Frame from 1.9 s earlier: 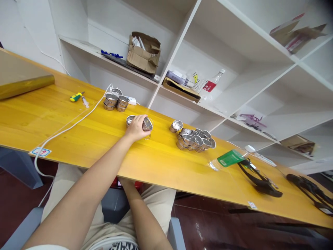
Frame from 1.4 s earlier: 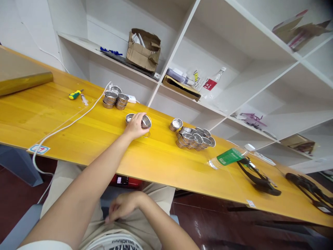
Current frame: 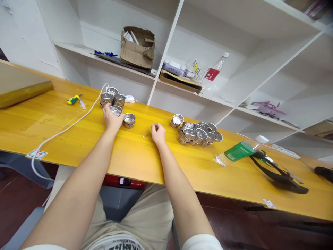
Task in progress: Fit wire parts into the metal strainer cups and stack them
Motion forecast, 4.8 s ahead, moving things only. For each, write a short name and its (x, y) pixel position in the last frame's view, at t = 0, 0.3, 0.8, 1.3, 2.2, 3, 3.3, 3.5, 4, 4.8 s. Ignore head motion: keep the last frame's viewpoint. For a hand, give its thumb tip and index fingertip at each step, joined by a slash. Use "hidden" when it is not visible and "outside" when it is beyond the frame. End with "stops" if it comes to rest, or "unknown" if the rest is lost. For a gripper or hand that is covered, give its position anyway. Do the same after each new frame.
metal strainer cup: (116, 111) (114, 114) (113, 116) stops
metal strainer cup: (129, 119) (129, 119) (129, 119) (133, 120) (136, 118) (140, 125) (142, 127) stops
thin wire part: (146, 133) (146, 133) (146, 134) (148, 132) (150, 119) (148, 124) (148, 125) hidden hidden hidden
left hand: (121, 114)/(112, 104) (120, 116)/(111, 113) (124, 117)/(119, 106) (137, 125)/(135, 122) (139, 123)/(137, 111) (144, 130)/(144, 116) (144, 133)/(147, 119) (146, 134)/(150, 123) stops
right hand: (153, 125)/(152, 128) (153, 126)/(152, 128) (148, 130)/(150, 132) (151, 133)/(150, 134) (151, 122)/(152, 122) (150, 118)/(152, 125) (148, 120)/(153, 127) stops

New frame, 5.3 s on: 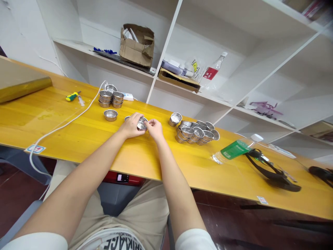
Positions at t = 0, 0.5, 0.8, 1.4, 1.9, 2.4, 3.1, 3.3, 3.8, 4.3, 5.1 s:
left hand: (144, 129)/(145, 117) (146, 131)/(147, 120) (147, 130)/(147, 118) (147, 130)/(147, 118) (147, 131)/(148, 119) (148, 131)/(149, 120) (144, 127)/(149, 118) (142, 126)/(149, 118) (117, 109)/(114, 102) (112, 117)/(110, 108) (143, 130)/(148, 119)

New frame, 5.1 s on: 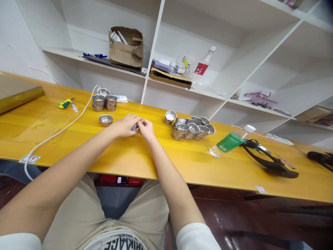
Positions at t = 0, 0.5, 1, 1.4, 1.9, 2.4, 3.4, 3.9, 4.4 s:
metal strainer cup: (135, 126) (106, 114) (101, 115) stops
metal strainer cup: (125, 123) (125, 123) (125, 123) (129, 124) (130, 125) (134, 126) (136, 129) stops
left hand: (137, 131)/(141, 120) (114, 119)/(110, 112) (130, 122)/(130, 110) (134, 129)/(130, 120) (134, 129)/(129, 117) (138, 132)/(134, 118) (140, 136)/(138, 122) (140, 137)/(139, 124) (140, 138)/(140, 124)
right hand: (135, 119)/(140, 125) (141, 118)/(143, 123) (143, 130)/(145, 130) (144, 132)/(143, 132) (143, 131)/(143, 133) (142, 118)/(143, 122) (142, 121)/(142, 125) stops

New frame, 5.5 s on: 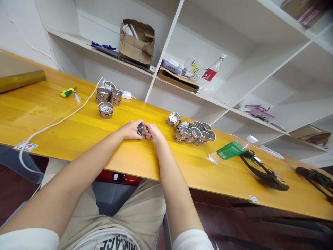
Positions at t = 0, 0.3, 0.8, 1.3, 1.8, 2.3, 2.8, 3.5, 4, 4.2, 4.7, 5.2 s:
metal strainer cup: (106, 113) (106, 113) (106, 113) (106, 113) (106, 113) (106, 113) (106, 113) (106, 113) (106, 113) (106, 113) (110, 108) (109, 106)
metal strainer cup: (141, 130) (140, 127) (140, 127) (141, 126) (142, 128) (141, 127) (133, 114) (109, 104) (110, 101) (111, 102) (111, 100) (109, 98)
left hand: (143, 137)/(144, 127) (144, 135)/(143, 124) (144, 134)/(143, 122) (144, 132)/(144, 119) (144, 134)/(145, 120) (143, 133)/(144, 121) (136, 119)/(135, 108) (114, 110)/(112, 99) (115, 108)/(113, 99) (114, 109)/(113, 99) (112, 107)/(110, 94) (113, 113)/(111, 111)

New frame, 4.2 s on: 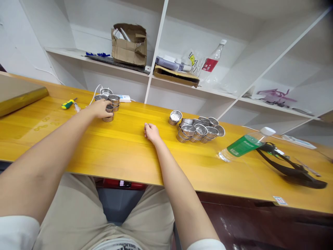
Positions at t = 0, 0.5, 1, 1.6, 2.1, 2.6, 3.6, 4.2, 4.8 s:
metal strainer cup: (188, 130) (188, 130) (188, 130) (184, 129) (180, 128) (137, 121) (150, 118) (138, 126) (137, 127)
metal strainer cup: hidden hidden hidden hidden (174, 132) (130, 124) (120, 126) (113, 126) (113, 126)
metal strainer cup: hidden hidden hidden hidden (175, 136) (132, 127) (136, 129) stops
left hand: (113, 115)/(111, 105) (110, 114)/(107, 102) (112, 120)/(110, 118) (144, 130)/(144, 130) (142, 134)/(143, 135) (140, 131)/(138, 118) (134, 124)/(130, 111) (141, 131)/(143, 118) (140, 131)/(144, 119)
right hand: (145, 123)/(144, 129) (143, 124)/(144, 130) (143, 125)/(144, 131) (178, 125)/(186, 122) (173, 131)/(178, 132) (131, 123)/(137, 127) (150, 116)/(148, 123) (140, 121)/(143, 122) (138, 120)/(139, 131)

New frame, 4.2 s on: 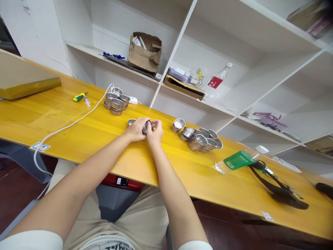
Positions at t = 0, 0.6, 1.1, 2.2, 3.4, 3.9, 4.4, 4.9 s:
metal strainer cup: (147, 127) (146, 128) (145, 124) (125, 119) (123, 123) stops
metal strainer cup: (132, 123) (132, 123) (132, 123) (132, 123) (142, 128) (146, 128) stops
left hand: (147, 132)/(151, 120) (146, 132)/(152, 121) (146, 130)/(146, 115) (131, 121)/(126, 114) (143, 123)/(143, 124) (147, 134)/(152, 122) (147, 132)/(151, 121) (147, 131)/(151, 121)
right hand: (149, 122)/(150, 124) (146, 122)/(145, 132) (159, 116)/(155, 127) (143, 135)/(142, 135) (147, 127)/(149, 127) (152, 125)/(152, 125) (152, 120)/(152, 127) (152, 120)/(155, 128)

